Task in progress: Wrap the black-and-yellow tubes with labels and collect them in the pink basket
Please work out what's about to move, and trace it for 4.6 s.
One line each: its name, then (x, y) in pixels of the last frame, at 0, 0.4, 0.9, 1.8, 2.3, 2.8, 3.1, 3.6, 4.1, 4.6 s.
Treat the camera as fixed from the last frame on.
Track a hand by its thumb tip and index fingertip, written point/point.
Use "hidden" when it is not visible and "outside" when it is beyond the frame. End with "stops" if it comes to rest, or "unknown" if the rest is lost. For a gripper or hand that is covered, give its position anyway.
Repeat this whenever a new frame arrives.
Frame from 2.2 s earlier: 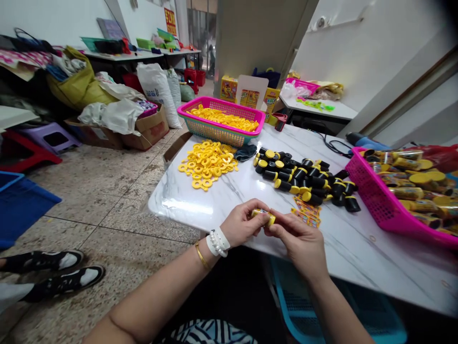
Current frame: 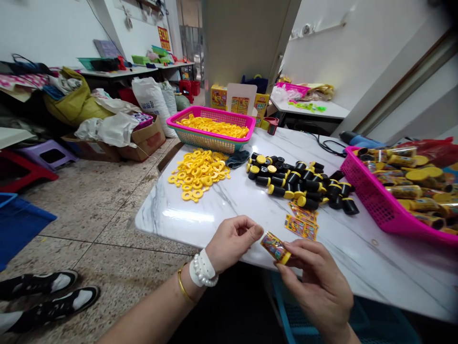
labeled black-and-yellow tube: (276, 247) (274, 255) (293, 288) hidden hidden hidden hidden hidden hidden hidden
yellow printed label sleeve: (294, 226) (294, 226) (294, 226) (296, 220) (284, 229) (280, 242) (275, 246) (252, 237) (250, 228) (262, 220)
black tube with yellow cap: (307, 203) (307, 203) (307, 203) (307, 203) (307, 203) (307, 203) (307, 203) (307, 203) (312, 199) (286, 221)
left hand: (270, 230)/(262, 237) (275, 250)/(277, 250) (297, 273)/(295, 293) (292, 275)/(290, 271) (283, 226)/(277, 232) (267, 239)/(266, 247) (265, 240)/(268, 239) (255, 237)/(255, 241) (253, 223)/(253, 226) (262, 216)/(261, 218)
right hand: (282, 267)/(285, 250) (283, 268)/(288, 265) (302, 306)/(300, 298) (300, 222)/(293, 217) (285, 245)/(282, 235) (288, 234)/(282, 247) (284, 239)/(279, 252) (269, 234)/(266, 242) (303, 204)/(303, 187) (287, 226)/(289, 213)

